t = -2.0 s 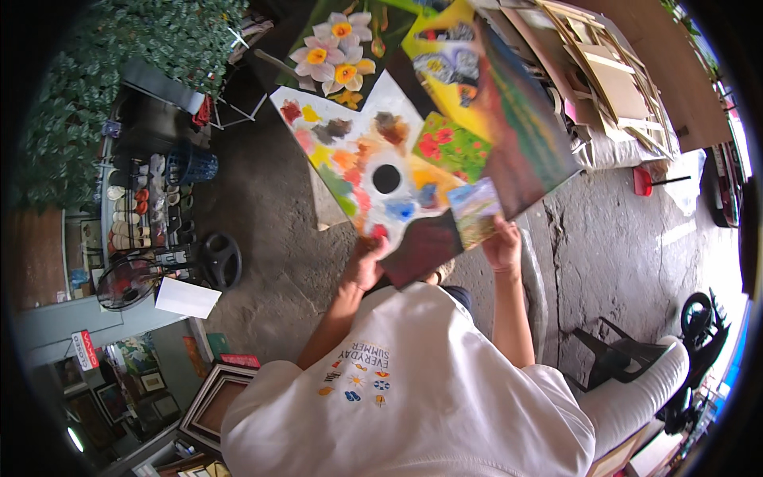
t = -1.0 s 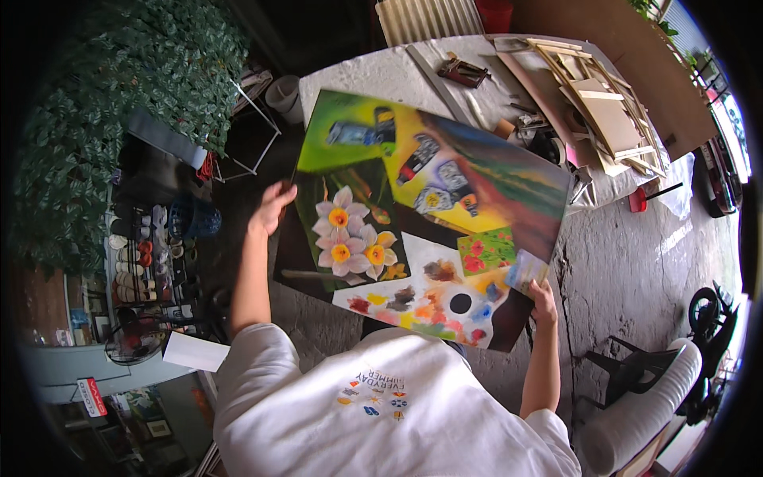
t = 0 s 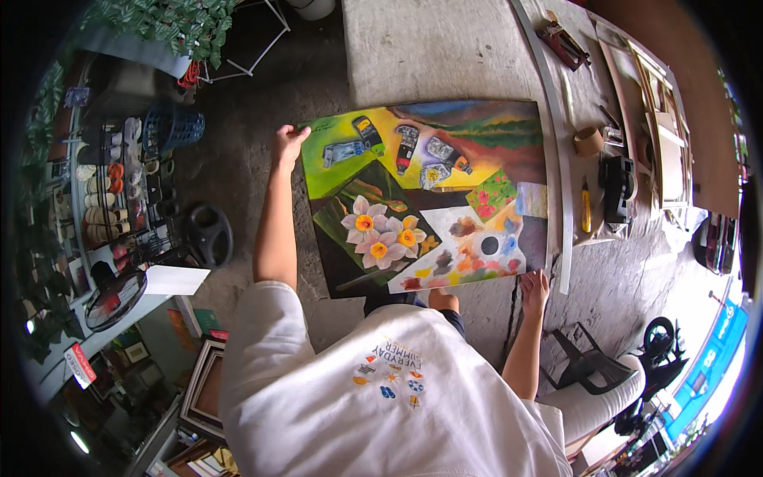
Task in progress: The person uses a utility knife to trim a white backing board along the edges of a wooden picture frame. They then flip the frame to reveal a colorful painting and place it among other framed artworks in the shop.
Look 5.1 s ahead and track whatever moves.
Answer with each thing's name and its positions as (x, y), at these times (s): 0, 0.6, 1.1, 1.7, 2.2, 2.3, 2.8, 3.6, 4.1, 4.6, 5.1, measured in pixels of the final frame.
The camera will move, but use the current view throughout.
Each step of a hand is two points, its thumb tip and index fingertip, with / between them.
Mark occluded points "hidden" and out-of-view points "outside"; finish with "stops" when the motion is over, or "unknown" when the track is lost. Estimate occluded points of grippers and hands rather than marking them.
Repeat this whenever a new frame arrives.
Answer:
colorful canvas painting of daffodils and a paint palette: (429, 196) (427, 194) (428, 194) (429, 195) (429, 198) (426, 194) (422, 189) (515, 212) (499, 363) (423, 431) (406, 442)
left hand: (308, 130)/(302, 131) (302, 134)/(302, 138) (293, 127)/(293, 132) (298, 118)/(311, 123) (307, 189)/(324, 190) (311, 235)/(327, 233) (309, 255)/(325, 250) (430, 176)/(432, 173) (576, 208)/(569, 229) (490, 383)/(477, 391) (450, 423)/(445, 420)
right hand: (541, 269)/(535, 268) (536, 264)/(533, 266) (536, 265)/(532, 267) (541, 265)/(532, 258) (540, 273)/(533, 270) (537, 273)/(529, 270) (536, 259)/(533, 257) (532, 357)/(535, 341) (386, 419)/(397, 414) (337, 392)/(342, 387) (346, 410)/(347, 406)

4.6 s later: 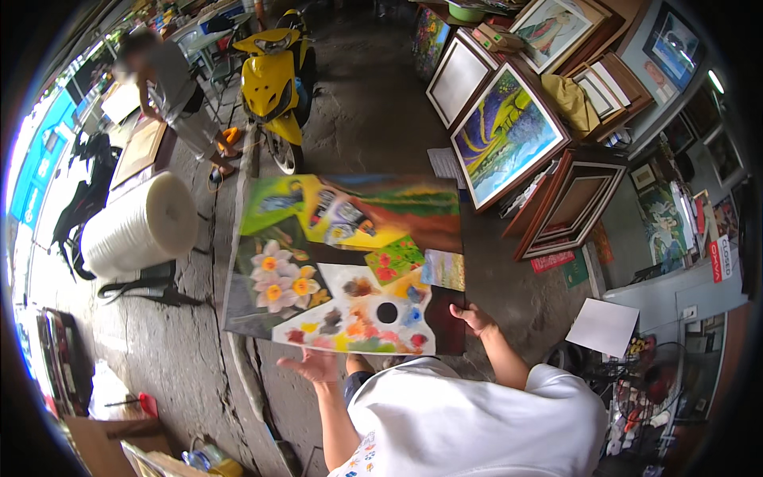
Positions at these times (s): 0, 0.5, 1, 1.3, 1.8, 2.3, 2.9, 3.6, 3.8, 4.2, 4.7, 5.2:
colorful canvas painting of daffodils and a paint palette: (347, 256) (355, 162) (387, 58) (390, 31) outside outside (437, 2) outside (435, 0) (436, 1) outside outside
left hand: (285, 354)/(295, 332) (314, 228)/(320, 227) (344, 114)/(348, 115) (351, 68)/(356, 69) (386, 18)/(386, 17) (407, 4)/(410, 5) (414, 10)/(415, 11) (411, 12)/(413, 14) (412, 12)/(414, 13) (411, 12)/(413, 14) (404, 7)/(408, 10) (421, 10)/(425, 14)
right hand: (451, 307)/(445, 304) (441, 258)/(439, 258) (447, 142)/(444, 143) (443, 92)/(441, 95) (453, 42)/(451, 45) (467, 27)/(469, 31) (471, 29)/(474, 34) (465, 28)/(468, 35) (467, 31)/(470, 37) (468, 33)/(471, 39) (460, 28)/(462, 33) (467, 33)/(472, 41)

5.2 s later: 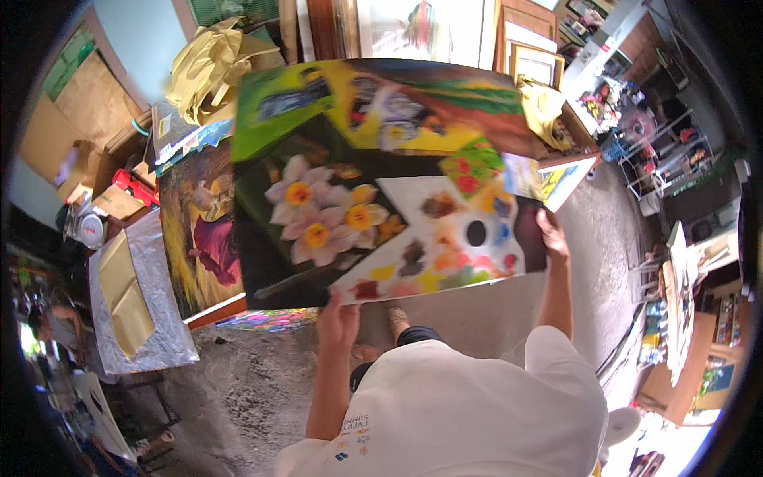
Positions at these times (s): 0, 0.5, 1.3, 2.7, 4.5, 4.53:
colorful canvas painting of daffodils and a paint palette: (387, 167) (473, 147) (459, 147) stops
left hand: (334, 289)/(343, 275) (461, 223)/(459, 216) (442, 217)/(438, 214) (404, 405)/(407, 404) (294, 360)/(295, 358) (300, 355)/(301, 354)
right hand: (538, 209)/(529, 204) (565, 164)/(559, 172) (522, 143)/(516, 151) (423, 309)/(416, 301) (405, 380)/(408, 376) (415, 385)/(418, 382)

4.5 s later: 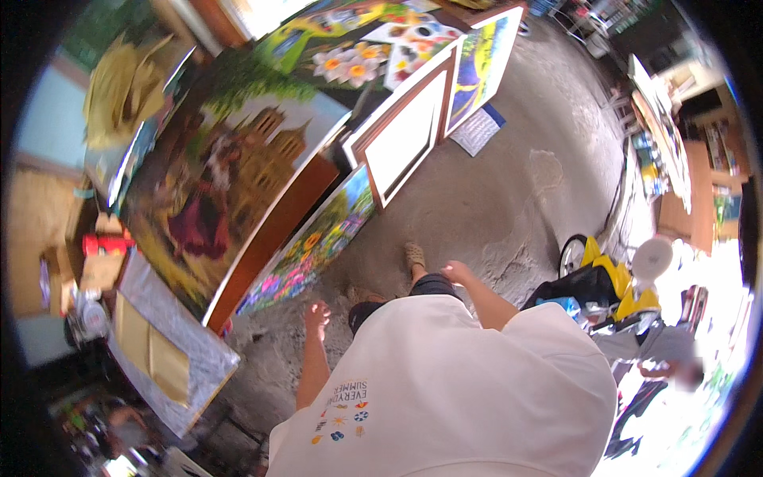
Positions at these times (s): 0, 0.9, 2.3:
left hand: (321, 302)/(322, 301) (446, 198)/(440, 208) (533, 77)/(528, 77)
right hand: (440, 278)/(441, 274) (548, 216)/(545, 219) (586, 73)/(585, 76)

